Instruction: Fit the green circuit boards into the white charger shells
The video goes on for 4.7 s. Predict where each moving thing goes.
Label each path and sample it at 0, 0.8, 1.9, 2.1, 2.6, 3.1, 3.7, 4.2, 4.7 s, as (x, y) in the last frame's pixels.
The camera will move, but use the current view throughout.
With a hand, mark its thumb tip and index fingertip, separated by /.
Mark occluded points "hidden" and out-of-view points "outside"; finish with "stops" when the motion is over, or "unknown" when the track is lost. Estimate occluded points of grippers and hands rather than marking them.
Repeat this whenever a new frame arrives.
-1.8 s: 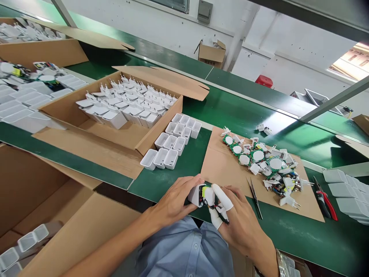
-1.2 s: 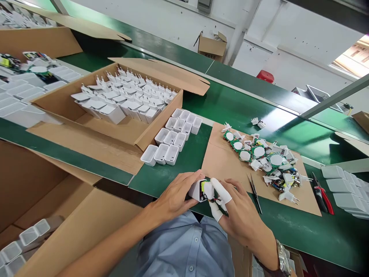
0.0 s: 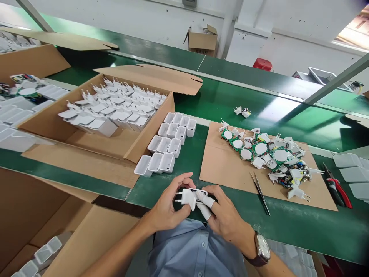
white charger shell: (198, 195) (198, 198) (205, 205) (207, 206) (204, 205) (207, 196) (208, 195) (207, 196) (214, 208)
green circuit board with white plug cap: (192, 197) (191, 199) (209, 186) (207, 186) (205, 185) (202, 198) (202, 197) (200, 198) (209, 188)
left hand: (189, 203)/(192, 177) (189, 202)/(191, 177) (215, 221)/(207, 190) (218, 219)/(210, 190) (213, 221)/(207, 190) (198, 200)/(205, 190) (193, 206)/(199, 184) (196, 210)/(198, 183) (217, 223)/(209, 192)
right hand: (203, 204)/(195, 192) (201, 206)/(193, 196) (213, 197)/(208, 191) (213, 199)/(208, 195) (212, 198)/(207, 194) (214, 204)/(208, 192) (215, 210)/(204, 196) (211, 208)/(203, 197) (220, 200)/(213, 194)

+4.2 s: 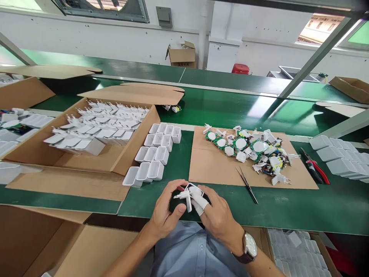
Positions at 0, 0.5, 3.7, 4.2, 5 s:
white charger shell: (195, 193) (199, 202) hidden hidden (201, 193)
green circuit board with white plug cap: (188, 196) (194, 185) hidden hidden (194, 190)
white charger shell: (176, 135) (176, 135) (196, 123) (194, 126) (191, 132)
left hand: (183, 207)/(185, 182) (204, 215)/(191, 187) (202, 109)/(198, 111) (225, 128)/(222, 115) (194, 137)/(195, 129)
right hand: (201, 204)/(191, 195) (204, 194)/(200, 190) unknown

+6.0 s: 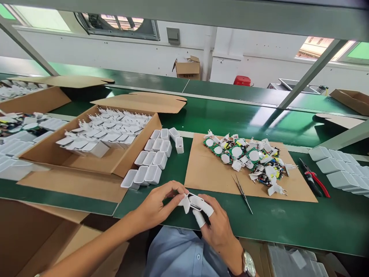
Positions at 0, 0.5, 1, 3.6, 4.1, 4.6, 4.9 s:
white charger shell: (195, 203) (196, 202) (193, 209) (318, 220) stops
green circuit board with white plug cap: (188, 202) (189, 202) (192, 188) (326, 214) stops
green circuit board with white plug cap: hidden hidden hidden hidden hidden (245, 170) (202, 191)
left hand: (182, 194)/(185, 198) (187, 209)/(190, 185) (203, 232)/(194, 187) unknown
right hand: (203, 212)/(195, 199) (204, 217)/(192, 203) (199, 204)/(194, 198) (290, 203)/(293, 190) (268, 171)/(267, 158) (246, 168)/(241, 154) (217, 188)/(201, 186)

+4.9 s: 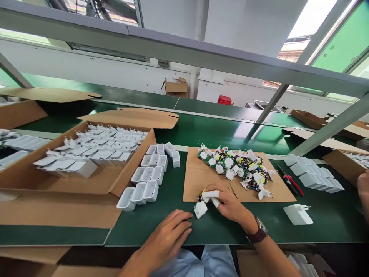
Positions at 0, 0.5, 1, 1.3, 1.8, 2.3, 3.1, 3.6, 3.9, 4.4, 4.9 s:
white charger shell: (176, 158) (176, 158) (176, 158) (176, 158) (175, 159) (186, 200) (181, 211) (186, 211) (188, 215) (190, 218) (189, 219)
green circuit board with white plug cap: (202, 202) (210, 199) (209, 198) (208, 198) (209, 198) (212, 199) (208, 203) (208, 206) (209, 205) (201, 217) (199, 215)
left hand: (188, 229)/(193, 228) (181, 171)/(181, 157) (181, 145)/(175, 146) (176, 151)/(171, 150) (179, 168)/(181, 150) (181, 208)/(194, 187) (182, 221)/(180, 190) (183, 225)/(187, 195) (190, 229)/(193, 203) (187, 221)/(194, 202) (186, 220)/(194, 203)
right hand: (215, 198)/(201, 197) (207, 215)/(212, 191) (209, 212)/(211, 193) (210, 213)/(210, 195) (210, 211)/(208, 198) (214, 211)/(217, 192) (215, 208)/(214, 190) (216, 213)/(208, 196) (218, 214)/(212, 198) (210, 227)/(206, 208) (209, 224)/(203, 203)

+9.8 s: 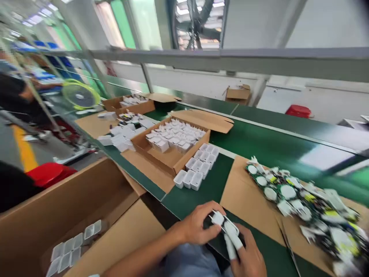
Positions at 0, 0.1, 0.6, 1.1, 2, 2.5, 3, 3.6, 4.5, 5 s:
white charger shell: (228, 227) (227, 230) (227, 229) (227, 230) (229, 231) (230, 230) (224, 228) (241, 244) (219, 226) (221, 228)
green circuit board with white plug cap: (219, 220) (217, 221) (220, 221) (219, 222) (221, 223) (222, 222) (219, 218) (236, 215) (220, 211) (222, 220)
left hand: (220, 233)/(224, 219) (220, 228)/(223, 218) (219, 225)/(223, 217) (218, 228)/(224, 218) (219, 230)/(225, 215) (224, 238)/(224, 217) (230, 261)/(225, 206) (239, 256)/(241, 226) (210, 221)/(221, 207) (218, 225)/(219, 224)
right hand: (237, 249)/(225, 233) (237, 247)/(227, 230) (234, 245)/(232, 228) (232, 242)/(229, 224) (235, 250)/(228, 231) (235, 254)/(228, 236) unknown

